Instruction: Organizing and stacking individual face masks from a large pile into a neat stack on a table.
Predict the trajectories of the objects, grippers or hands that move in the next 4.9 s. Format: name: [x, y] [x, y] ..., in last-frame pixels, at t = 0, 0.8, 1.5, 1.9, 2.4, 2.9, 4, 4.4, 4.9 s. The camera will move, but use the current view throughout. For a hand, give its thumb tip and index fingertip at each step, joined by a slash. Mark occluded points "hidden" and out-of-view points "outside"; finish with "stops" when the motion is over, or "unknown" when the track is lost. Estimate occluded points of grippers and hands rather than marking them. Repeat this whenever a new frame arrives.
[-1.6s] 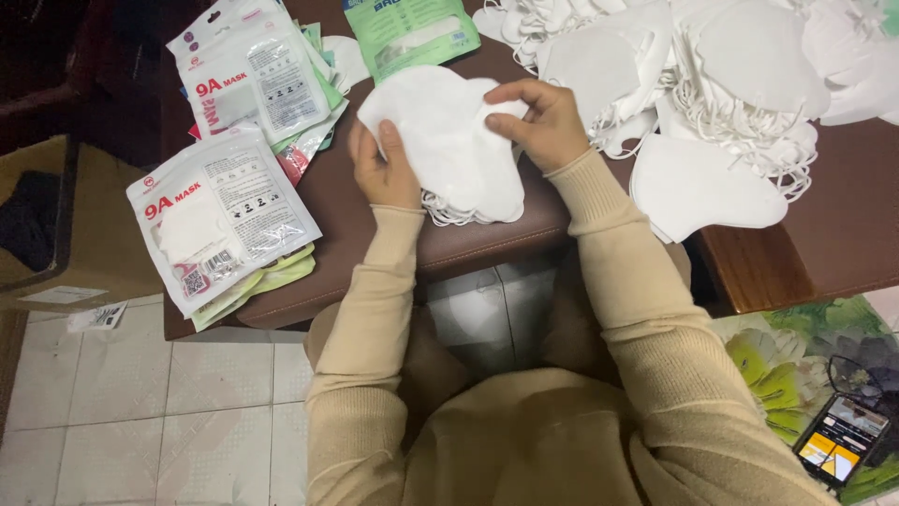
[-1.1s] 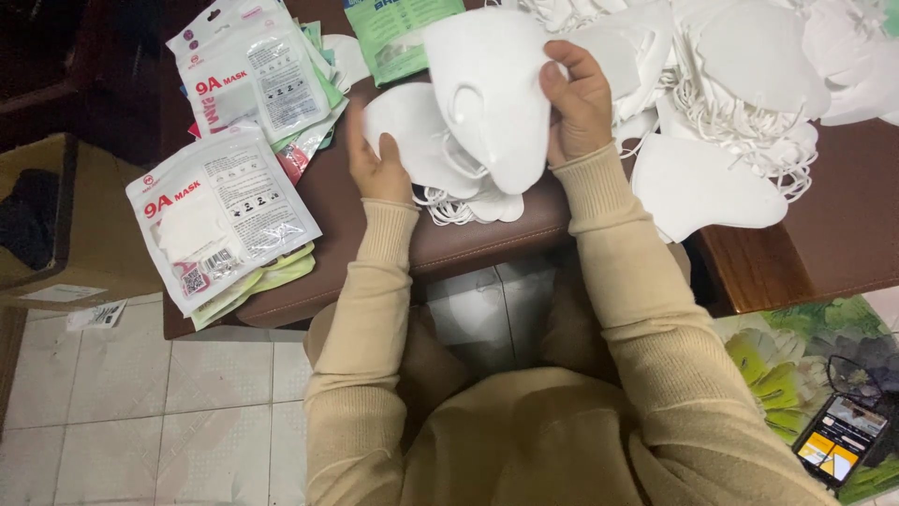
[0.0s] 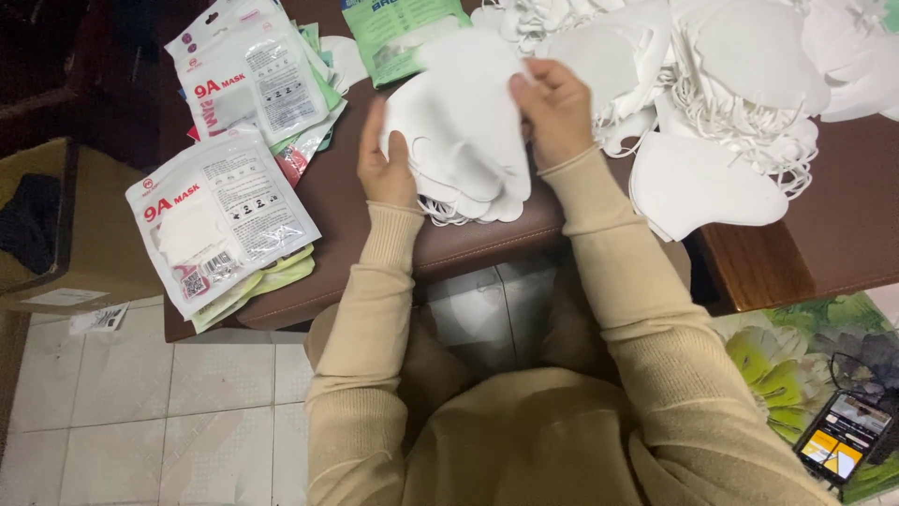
white face mask: [475, 98] [452, 138] [452, 138] hidden hidden hidden hidden hidden hidden
white face mask: [597, 63] [574, 81] [573, 59] [457, 144] [459, 148] [459, 148] hidden hidden hidden
white face mask: hidden hidden hidden [588, 64] [569, 71] [562, 53] [460, 140] hidden hidden
white face mask: hidden hidden hidden hidden hidden hidden [579, 54] [453, 109] [445, 132]
white face mask: hidden hidden hidden hidden hidden hidden hidden [589, 65] [568, 73]
left hand: [395, 134]/[373, 102] [421, 137]/[422, 119] [414, 128]/[419, 117] [433, 132]/[433, 120] [431, 140]/[422, 117] [426, 135]/[426, 120] [429, 138]/[430, 124] [417, 127]/[432, 120] [424, 137]/[376, 92]
right hand: [514, 82]/[522, 65] [586, 83]/[623, 62] [611, 35]/[616, 42] [484, 107]/[491, 91] [604, 77]/[614, 59] [625, 32]/[624, 30] [615, 44]/[624, 45] [490, 102]/[508, 90] [582, 84]/[619, 38]

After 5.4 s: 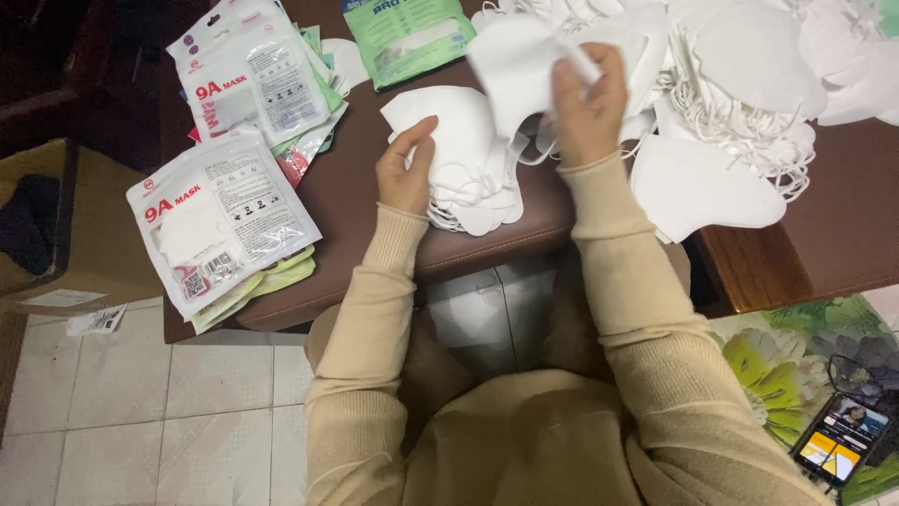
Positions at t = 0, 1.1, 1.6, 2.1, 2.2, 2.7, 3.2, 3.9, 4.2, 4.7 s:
white face mask: [523, 70] [455, 130] hidden hidden hidden hidden hidden hidden hidden hidden
white face mask: hidden [580, 67] [465, 132] [447, 153] hidden hidden hidden hidden hidden hidden
white face mask: hidden hidden hidden [499, 104] [478, 118] [446, 133] [448, 130] [417, 108] [418, 103] [414, 115]
white face mask: hidden hidden hidden hidden [619, 57] [600, 54] [593, 59] [476, 132] [472, 141] [442, 145]
left hand: [426, 138]/[433, 121] [427, 139]/[431, 122] [421, 129]/[442, 136] [426, 141]/[419, 113] [426, 141]/[435, 135] [426, 135]/[426, 125] [425, 134]/[424, 123] [421, 130]/[434, 131] [423, 129]/[436, 127] [410, 132]/[416, 133]
right hand: [560, 64]/[573, 55] [634, 32]/[645, 28] [512, 88]/[519, 85] [552, 67]/[558, 67] [528, 78]/[534, 80] [601, 55]/[629, 38] [615, 71]/[643, 39] [501, 101]/[501, 86] [494, 104]/[496, 95] [540, 72]/[547, 70]

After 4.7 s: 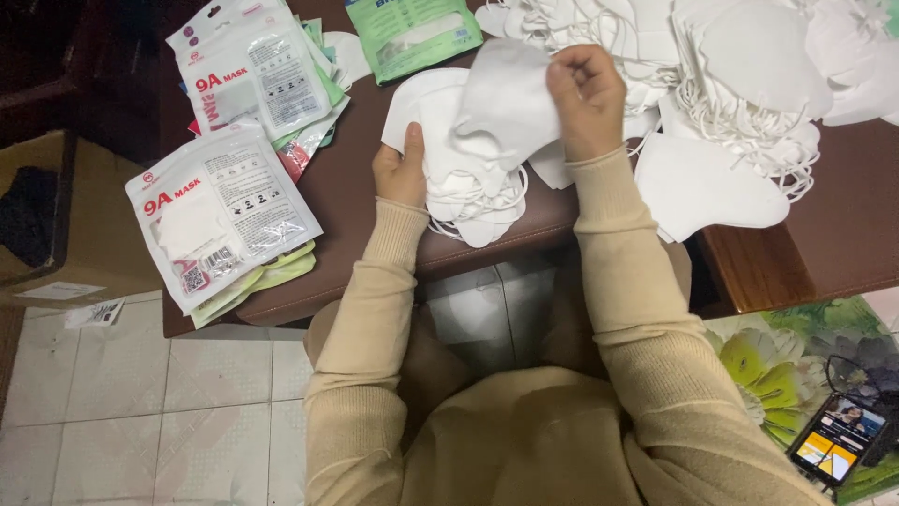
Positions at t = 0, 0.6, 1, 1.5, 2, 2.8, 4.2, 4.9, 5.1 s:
white face mask: [506, 101] [476, 148] [476, 148] [477, 137] [453, 118] [463, 122] hidden hidden hidden
white face mask: hidden hidden hidden hidden [586, 81] [591, 84] [450, 104] hidden hidden
white face mask: hidden hidden hidden [556, 146] [556, 146] [556, 146] hidden [494, 127] [466, 137]
left hand: [414, 127]/[420, 129] [415, 128]/[411, 118] [436, 132]/[425, 120] [438, 132]/[422, 117] [404, 121]/[400, 101] [415, 120]/[407, 103] [429, 116]/[428, 97] [415, 113]/[414, 94] [428, 115]/[435, 100]
right hand: [548, 68]/[554, 66] [495, 113]/[510, 114] [493, 110]/[508, 114] [536, 82]/[544, 82] [599, 102]/[604, 69] [570, 136]/[618, 81] [461, 101]/[467, 91] [491, 104]/[500, 64] [461, 116]/[463, 74]

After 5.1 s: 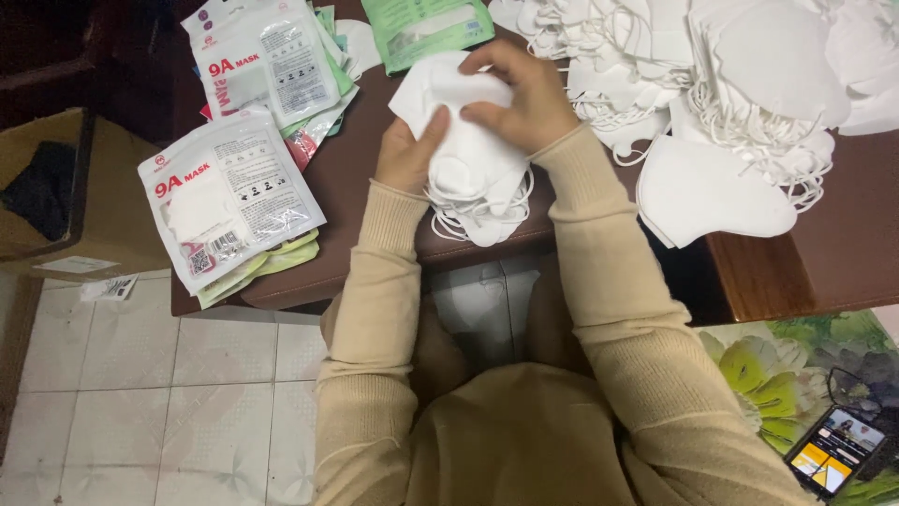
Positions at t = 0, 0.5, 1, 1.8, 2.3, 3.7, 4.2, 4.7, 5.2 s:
stack of white face masks: [483, 211] [480, 178] [590, 86] [585, 121] stops
small stack of white face masks: [442, 112] [396, 100] [409, 107] [473, 134] stops
white face mask: [471, 129] [416, 96] [429, 108] [469, 130] [469, 130] hidden hidden hidden hidden
white face mask: hidden hidden hidden [611, 55] [597, 42] hidden hidden hidden hidden
white face mask: hidden hidden hidden hidden hidden [496, 91] [470, 117] stops
left hand: [433, 106]/[442, 90] [371, 96]/[362, 83] [391, 106]/[356, 86] [437, 133]/[442, 116] [439, 129]/[442, 114] [427, 108]/[443, 109] [444, 121]/[445, 112] stops
right hand: [467, 108]/[470, 66] [466, 160]/[496, 69] [592, 54]/outside [639, 45]/[665, 20] [655, 3]/outside [531, 64]/[539, 60] [634, 58]/[667, 26] [624, 62]/[651, 48] [627, 57]/[642, 44]

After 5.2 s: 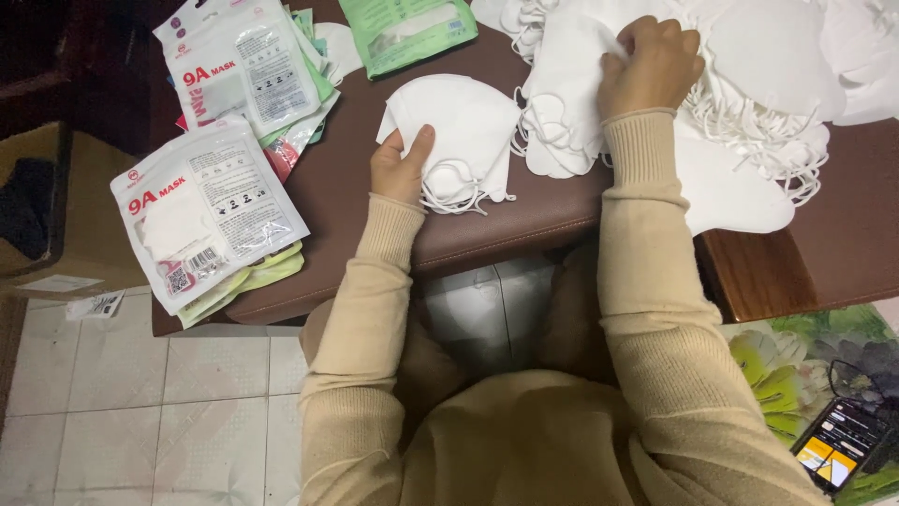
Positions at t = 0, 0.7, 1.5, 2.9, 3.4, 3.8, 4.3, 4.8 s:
small stack of white face masks: [454, 143] [454, 143] [454, 143] [454, 143] [454, 143] [464, 150] [467, 161] [467, 161]
white face mask: [579, 59] [453, 128] [432, 118] hidden hidden hidden hidden hidden
white face mask: hidden [595, 65] [518, 98] hidden hidden hidden hidden hidden
white face mask: hidden hidden hidden [585, 85] [585, 85] [576, 93] [587, 89] [465, 148]
right hand: [612, 56]/[626, 43] [482, 99]/[491, 86] [540, 73]/[557, 55] [467, 114]/[476, 91] [546, 72]/[563, 38] [604, 76]/[624, 42] [625, 34]/[624, 24] [480, 99]/[481, 87]

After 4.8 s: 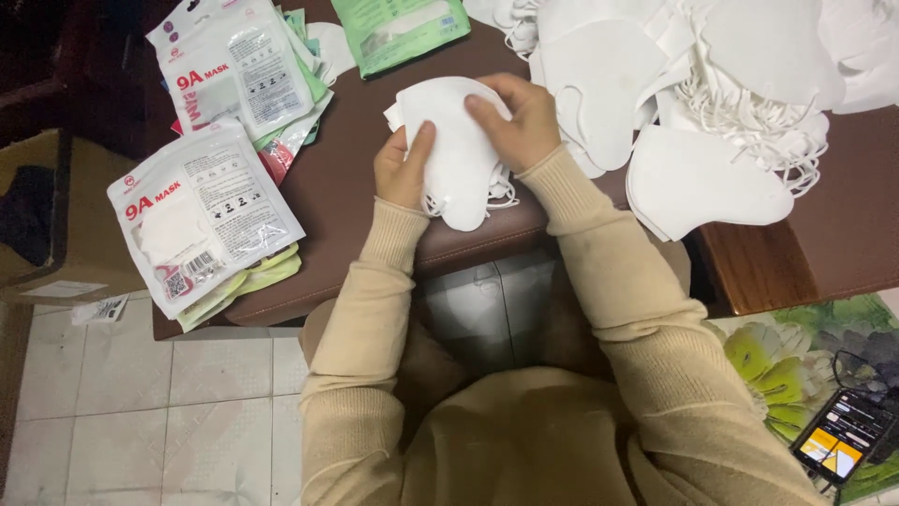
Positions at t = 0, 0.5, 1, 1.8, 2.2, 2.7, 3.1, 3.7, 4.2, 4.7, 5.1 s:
white face mask: [601, 84] [586, 88] [500, 98] [461, 143] hidden hidden hidden hidden hidden hidden hidden
white face mask: hidden hidden hidden [575, 75] [461, 125] [455, 135] [454, 137] [454, 137] hidden hidden hidden
white face mask: hidden hidden hidden hidden [595, 34] [583, 33] [585, 32] [588, 26] [445, 115] [446, 119] [440, 111]
white face mask: hidden hidden hidden hidden hidden hidden hidden hidden [598, 34] [586, 35] [549, 33]
left hand: [423, 124]/[435, 121] [426, 134]/[408, 102] [407, 117]/[433, 113] [429, 136]/[431, 115] [414, 124]/[432, 125] [430, 129]/[433, 124] [429, 129]/[431, 124] [428, 128]/[430, 123] [414, 118]/[427, 117] [426, 125]/[428, 120] [424, 124]/[410, 109]
right hand: [474, 94]/[474, 82] [615, 65]/[636, 48] [535, 57]/[552, 43] [610, 37]/[623, 33] [491, 81]/[499, 82] [607, 35]/outside [622, 34]/[646, 3] outside [483, 82]/[489, 76] [620, 50]/[650, 14] [599, 14]/[616, 14]

